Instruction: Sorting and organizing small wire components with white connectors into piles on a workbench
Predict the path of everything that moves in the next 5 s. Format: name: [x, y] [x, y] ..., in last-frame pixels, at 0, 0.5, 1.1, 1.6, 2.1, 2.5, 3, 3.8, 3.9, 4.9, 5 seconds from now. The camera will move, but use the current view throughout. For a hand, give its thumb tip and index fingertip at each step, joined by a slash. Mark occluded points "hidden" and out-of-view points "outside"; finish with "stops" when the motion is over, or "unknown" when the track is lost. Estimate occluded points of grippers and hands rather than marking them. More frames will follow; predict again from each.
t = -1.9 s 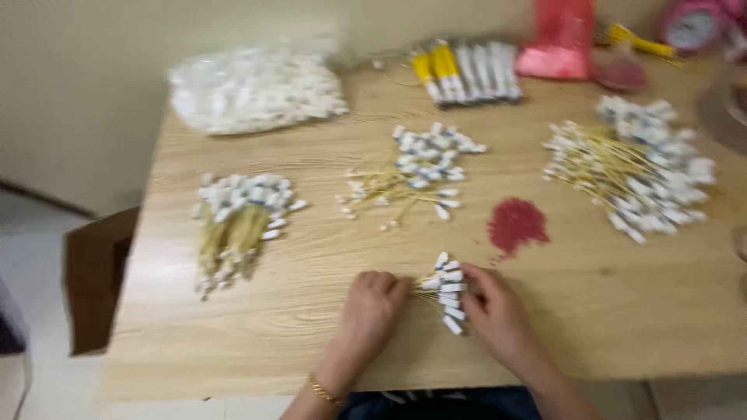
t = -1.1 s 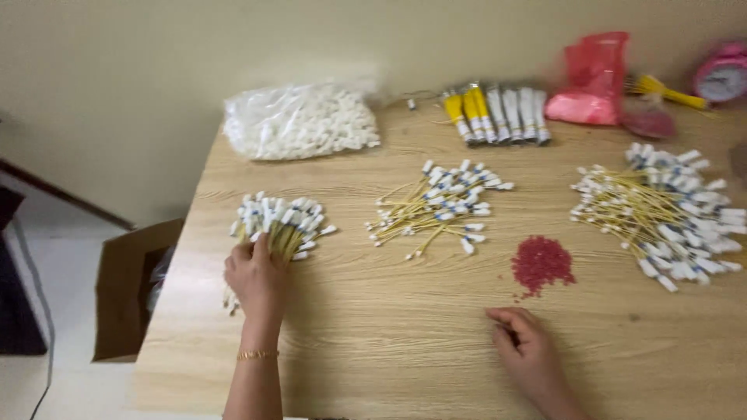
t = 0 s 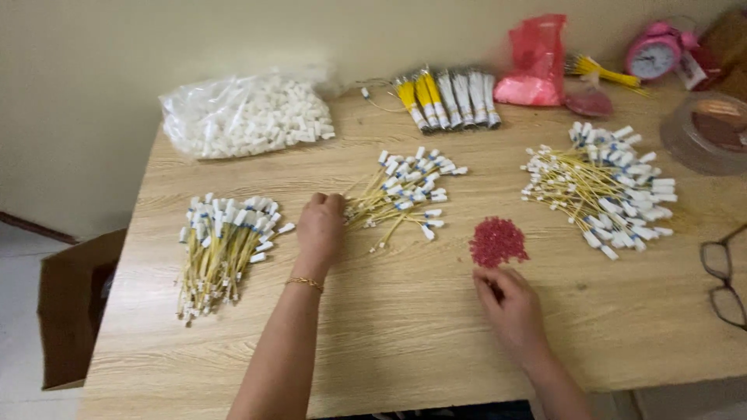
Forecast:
yellow wire with white connector: hidden hidden hidden [384, 264] [389, 290] [394, 303] [396, 305] [394, 308] [395, 309] [409, 309] [409, 309]
left hand: [340, 206]/[337, 209] [334, 214]/[338, 208] [322, 223]/[322, 213] [358, 280]/[355, 276] [371, 293]/[366, 291] [380, 303]/[375, 293] [386, 305]/[379, 292] [386, 310]/[380, 294] [386, 309]/[384, 292] [353, 224]/[350, 215] [353, 224]/[348, 215]
right hand: [478, 282]/[475, 274] [458, 263]/[465, 260] [448, 272]/[452, 271] [419, 290]/[416, 280] [402, 305]/[397, 292] [393, 311]/[391, 306] [395, 315]/[396, 310] [398, 315]/[389, 312] [396, 312]/[385, 308] [496, 293]/[489, 283] [493, 292]/[488, 285]

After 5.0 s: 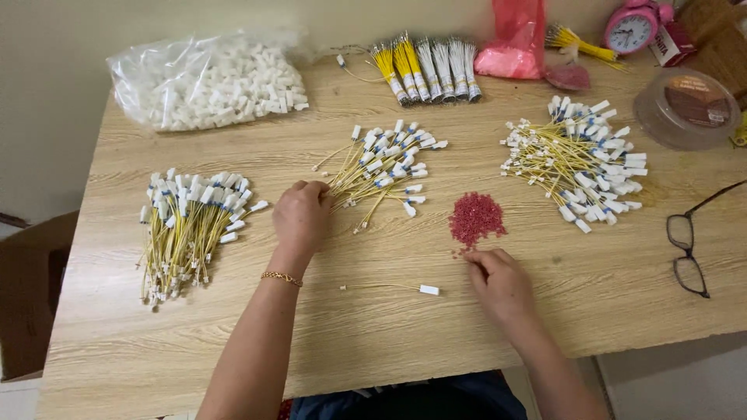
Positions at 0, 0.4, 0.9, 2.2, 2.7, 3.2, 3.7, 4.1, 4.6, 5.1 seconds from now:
yellow wire with white connector: hidden hidden [333, 217] [320, 305] [327, 304] [342, 297] [344, 279] [359, 289] stops
left hand: [330, 201]/[325, 192] [328, 195]/[325, 190] [318, 242]/[319, 233] [341, 274]/[334, 267] [348, 270]/[342, 265] [356, 274]/[350, 266] [353, 261]/[349, 255] [317, 226]/[309, 216] [312, 225]/[311, 223] [333, 251]/[331, 244]
right hand: [472, 267]/[467, 260] [455, 262]/[455, 257] [439, 268]/[441, 260] [347, 283]/[344, 282] [354, 284]/[352, 279] [366, 282]/[359, 283] [371, 271]/[361, 263] [431, 261]/[423, 253] [453, 259]/[454, 254] [452, 260]/[455, 255]

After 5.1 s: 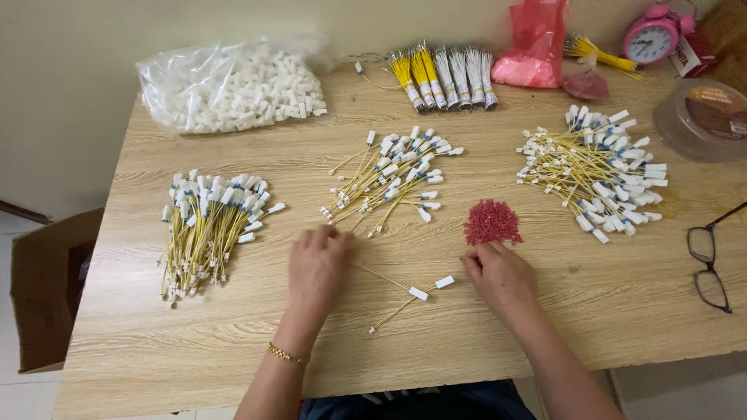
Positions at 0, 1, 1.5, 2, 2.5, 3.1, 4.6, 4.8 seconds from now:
yellow wire with white connector: hidden [360, 224] [357, 216] [377, 236] [382, 267] stops
left hand: [350, 252]/[347, 245] [340, 251]/[333, 246] [328, 241]/[325, 238] [343, 243]/[345, 239] [356, 253]/[359, 255] [362, 261]/[358, 254] [374, 267]/[367, 256] [373, 267]/[365, 254]
right hand: [468, 264]/[471, 260] [477, 254]/[476, 250] [465, 260]/[473, 260] [439, 262]/[439, 252] [394, 275]/[391, 266] [391, 270]/[386, 259] [383, 274]/[381, 267] [383, 276]/[381, 270]

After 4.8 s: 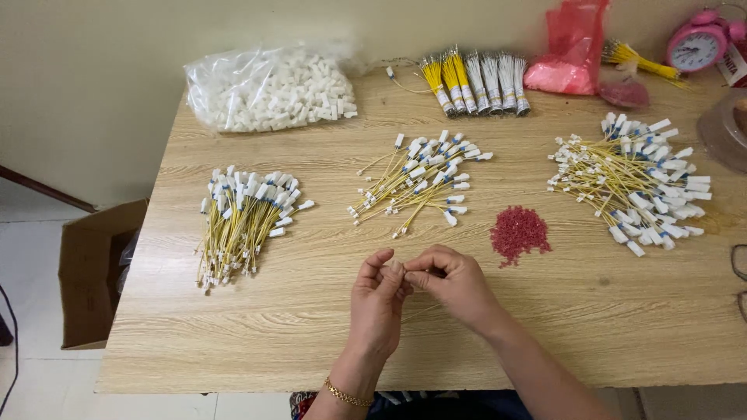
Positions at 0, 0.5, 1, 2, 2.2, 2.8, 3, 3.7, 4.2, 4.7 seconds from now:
yellow wire with white connector: [407, 271] [407, 272] [410, 265] [425, 282] stops
yellow wire with white connector: hidden hidden hidden hidden hidden [395, 202] [401, 231] [425, 262] [433, 258] [420, 256]
left hand: [397, 268]/[390, 255] [398, 267]/[389, 257] [402, 263]/[392, 249] [387, 226]/[383, 218] [394, 213]/[393, 205] [385, 224]/[385, 221] [386, 253]/[388, 253] [397, 277]/[396, 267] [408, 270]/[410, 262] [400, 259]/[400, 261]
right hand: [407, 277]/[405, 271] [408, 274]/[405, 269] [414, 270]/[406, 263] [433, 277]/[420, 267] [499, 253]/[492, 240] [505, 268]/[502, 261] [503, 263]/[498, 257] [515, 256]/[512, 265] [458, 256]/[453, 243] [425, 257]/[422, 253]

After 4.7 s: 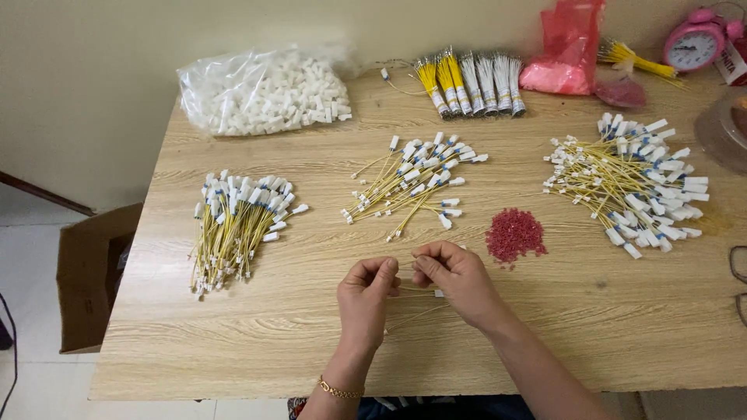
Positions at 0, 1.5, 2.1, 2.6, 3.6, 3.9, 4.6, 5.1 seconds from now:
yellow wire with white connector: [414, 259] [406, 274] [406, 274] [416, 283] [418, 289] [418, 289] [418, 289] hidden
yellow wire with white connector: hidden hidden hidden hidden hidden [400, 197] [385, 249] [399, 275]
left hand: [393, 263]/[393, 265] [394, 273]/[384, 257] [399, 274]/[392, 258] [371, 247]/[372, 243] [386, 213]/[380, 213] [376, 218]/[376, 218] [358, 248]/[360, 246] [379, 267]/[379, 269]
right hand: [418, 261]/[415, 257] [402, 280]/[404, 277] [409, 277]/[401, 275] [403, 279]/[389, 273] [504, 269]/[503, 264] [501, 265]/[508, 267] [428, 275]/[421, 265] [408, 281]/[404, 271]

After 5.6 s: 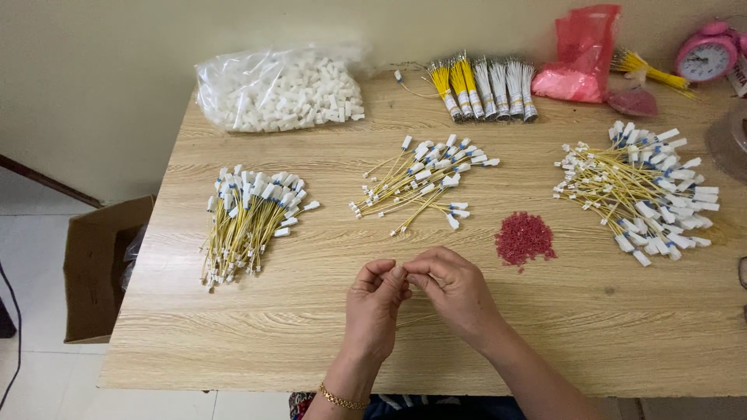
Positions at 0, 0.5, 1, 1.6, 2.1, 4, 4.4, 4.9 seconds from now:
yellow wire with white connector: [406, 273] [410, 276] [410, 273] [412, 277] [413, 279] [423, 270] stops
left hand: [398, 271]/[391, 267] [404, 275]/[395, 265] [401, 270]/[392, 259] [405, 275]/[396, 260] [408, 276]/[400, 264] [344, 222]/[352, 207] [296, 234]/[300, 226] [250, 255]/[254, 246]
right hand: [409, 275]/[403, 269] [409, 279]/[411, 276] [415, 278]/[413, 271] [414, 279]/[412, 275] [414, 283]/[415, 277] [534, 276]/[531, 268] [516, 272]/[511, 263] [502, 264]/[504, 259]

